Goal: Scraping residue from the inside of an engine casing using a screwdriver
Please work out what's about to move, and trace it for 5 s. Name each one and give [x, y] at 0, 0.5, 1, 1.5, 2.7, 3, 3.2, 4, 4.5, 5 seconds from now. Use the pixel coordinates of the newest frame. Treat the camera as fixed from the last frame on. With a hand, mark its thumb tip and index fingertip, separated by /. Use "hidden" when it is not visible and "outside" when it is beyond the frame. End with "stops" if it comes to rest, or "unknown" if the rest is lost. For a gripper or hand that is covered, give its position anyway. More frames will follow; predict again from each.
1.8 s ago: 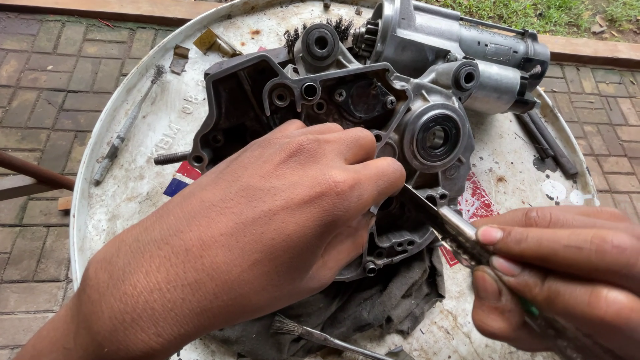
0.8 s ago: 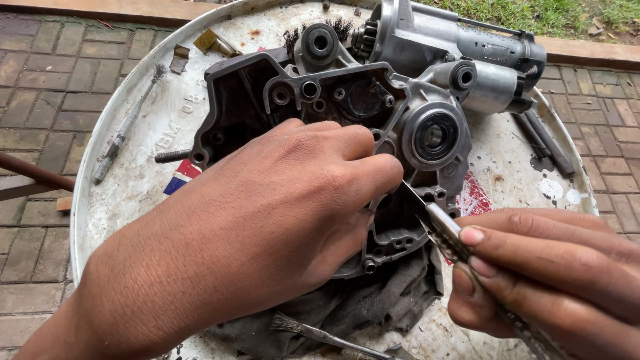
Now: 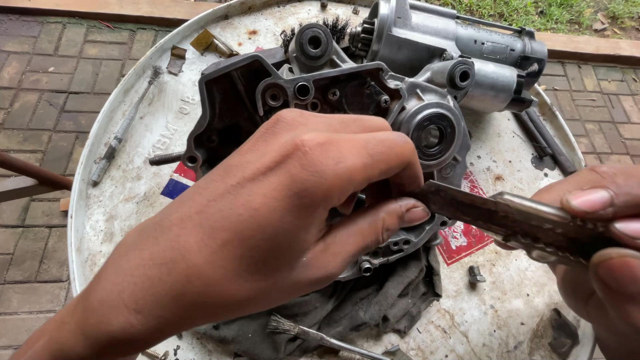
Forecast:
clear and green utility knife: [580, 238] [589, 218] [594, 217] [583, 230] [586, 225] [590, 221] [604, 232] [588, 255] [580, 263] [566, 274]
left hand: [420, 212]/[395, 205] [403, 220]/[354, 221] [391, 246]/[360, 234] [393, 254]/[362, 239] [392, 254]/[363, 238] [394, 248]/[364, 232] [419, 251]/[379, 221] [404, 348]/[377, 317] [417, 329]/[387, 302] [417, 333]/[382, 304]
right hand: [618, 250]/[588, 199] [603, 203]/[587, 200] [592, 208]/[600, 200] [580, 223]/[597, 216] [580, 215]/[586, 212] [613, 198]/[598, 208] [602, 202]/[592, 215] [594, 239]/[554, 235] [570, 256]/[539, 253] [545, 265]/[556, 265]

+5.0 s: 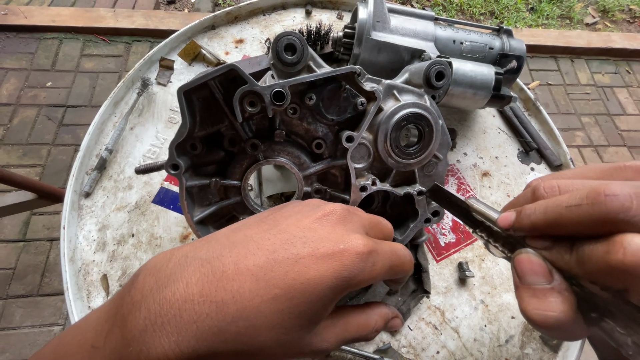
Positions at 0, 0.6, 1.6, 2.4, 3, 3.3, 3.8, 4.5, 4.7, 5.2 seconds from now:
clear and green utility knife: [540, 265] [544, 270] [561, 296] [573, 320] [564, 317] [588, 269] [558, 297] [541, 313] [541, 304] [538, 286]
metal engine casing half: [311, 161] [314, 163] [323, 173] [331, 173] [327, 182] [319, 178] [317, 178] [312, 171] stops
left hand: [396, 328]/[364, 302] [397, 323]/[369, 295] [410, 318]/[386, 295] [417, 316]/[395, 299] [406, 246]/[373, 239] [386, 239]/[345, 230] [384, 237]/[335, 232] [378, 241]/[341, 236] [379, 244]/[341, 237] [380, 247]/[348, 239]
right hand: [520, 257]/[531, 257] [511, 255]/[535, 261] [507, 254]/[524, 265] [523, 260]/[537, 275] [517, 260]/[528, 272] [528, 224]/[543, 249] [499, 277]/[538, 290] [496, 287]/[537, 297] [487, 278]/[528, 292] [487, 259]/[519, 280]

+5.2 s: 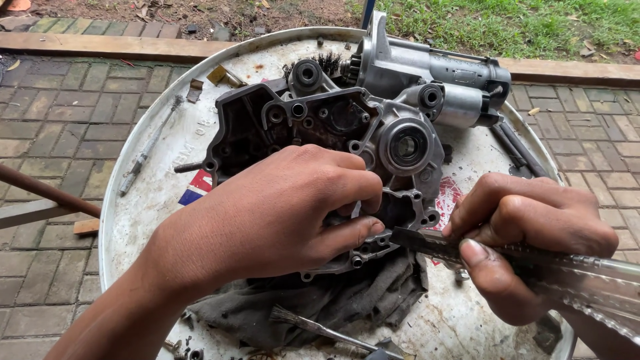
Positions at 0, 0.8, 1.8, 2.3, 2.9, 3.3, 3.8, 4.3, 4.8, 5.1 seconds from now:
clear and green utility knife: [510, 262] [483, 310] [476, 278] [501, 280] [505, 276] [493, 272] [491, 290] [497, 212] [487, 217] [487, 220]
left hand: [380, 232]/[353, 226] [381, 235]/[351, 226] [373, 239]/[349, 225] [383, 243]/[359, 230] [364, 248]/[358, 226] [372, 248]/[352, 228] [371, 261]/[376, 213] [360, 230]/[348, 211] [356, 237]/[326, 227] [357, 237]/[325, 228]
right hand: [468, 241]/[496, 260] [448, 295]/[493, 316] [458, 279]/[455, 259] [476, 275]/[458, 257] [473, 273]/[456, 250] [476, 266]/[450, 246] [444, 267]/[435, 262] [463, 198]/[448, 195] [449, 205]/[435, 194] [444, 205]/[434, 192]

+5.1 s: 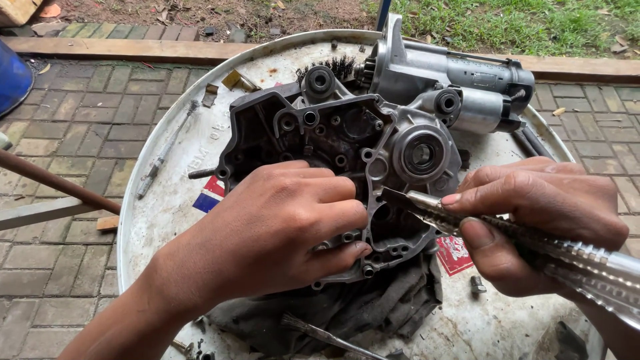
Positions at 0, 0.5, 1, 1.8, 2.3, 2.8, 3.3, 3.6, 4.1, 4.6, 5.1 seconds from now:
clear and green utility knife: [505, 233] [508, 219] [515, 207] [481, 275] [485, 282] [472, 284] [473, 275] [498, 253] [507, 188] [533, 192] [543, 216]
left hand: [369, 246]/[337, 237] [370, 246]/[335, 237] [369, 245]/[334, 235] [368, 248]/[335, 238] [368, 250]/[335, 238] [367, 249]/[337, 237] [366, 249]/[336, 237] [364, 247]/[333, 237] [365, 248]/[334, 238] [389, 241]/[372, 203] [386, 226]/[377, 224]
right hand: [459, 217]/[449, 202] [481, 198]/[459, 189] [478, 186]/[459, 177] [447, 247]/[443, 235] [456, 249]/[446, 231] [441, 280]/[437, 241] [454, 249]/[443, 232] [462, 221]/[455, 219] [480, 177]/[463, 176] [532, 181]/[506, 173] [572, 204]/[529, 194]

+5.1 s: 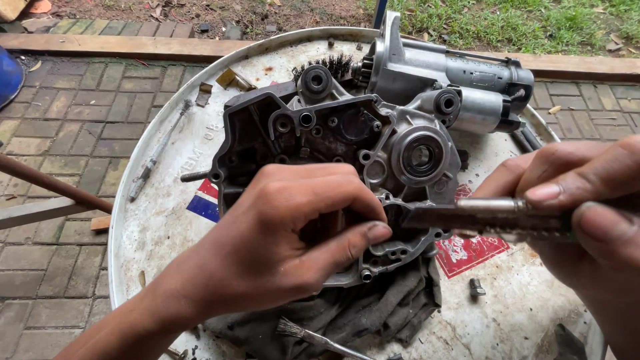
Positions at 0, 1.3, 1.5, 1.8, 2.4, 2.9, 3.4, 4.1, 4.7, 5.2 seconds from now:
clear and green utility knife: [550, 222] [508, 219] [469, 228] [458, 241] [450, 251] [444, 260] [456, 239] [458, 219] [475, 212] [502, 231]
metal engine casing half: [332, 180] [331, 180] [329, 182] [323, 184] [319, 184] [319, 183] [320, 184] [320, 183] [321, 184] [315, 181]
left hand: [387, 232]/[377, 229] [357, 183]/[337, 188] [340, 161]/[343, 159] [335, 164]/[343, 155] [334, 172]/[334, 167] [334, 176]/[333, 171] [336, 176]/[333, 171] [334, 175]/[334, 170] [324, 193]/[340, 167] [350, 213]/[336, 213]
right hand: [580, 210]/[535, 199] [478, 209]/[473, 192] [430, 226]/[438, 195] [417, 236]/[422, 209] [409, 238]/[413, 220] [405, 243]/[413, 225] [419, 227]/[431, 216] [425, 203]/[434, 207] [453, 190]/[465, 194] [545, 238]/[518, 213]

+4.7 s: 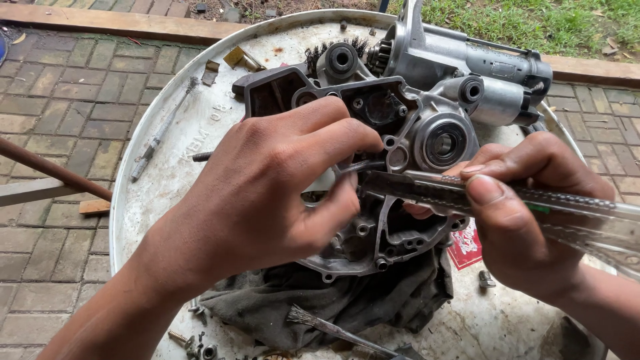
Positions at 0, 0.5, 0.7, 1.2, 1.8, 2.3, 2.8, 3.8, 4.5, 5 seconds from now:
clear and green utility knife: [505, 202] [545, 220] [529, 212] [467, 267] [449, 281] [466, 268] [487, 216] [494, 225] [487, 233] [511, 219]
left hand: [353, 177]/[372, 150] [389, 196]/[371, 197] [375, 170]/[359, 175] [374, 168]/[357, 165] [371, 169]/[359, 167] [374, 170]/[359, 168] [373, 169]/[361, 165] [380, 172]/[360, 176] [387, 184]/[359, 185] [386, 176]/[377, 163]
right hand: [482, 179]/[494, 183] [594, 229]/[565, 202] [520, 215]/[522, 192] [426, 244]/[440, 230] [416, 259]/[425, 237] [427, 239]/[438, 227] [451, 212]/[456, 196] [456, 217]/[463, 200] [438, 229]/[447, 209] [499, 210]/[501, 194]

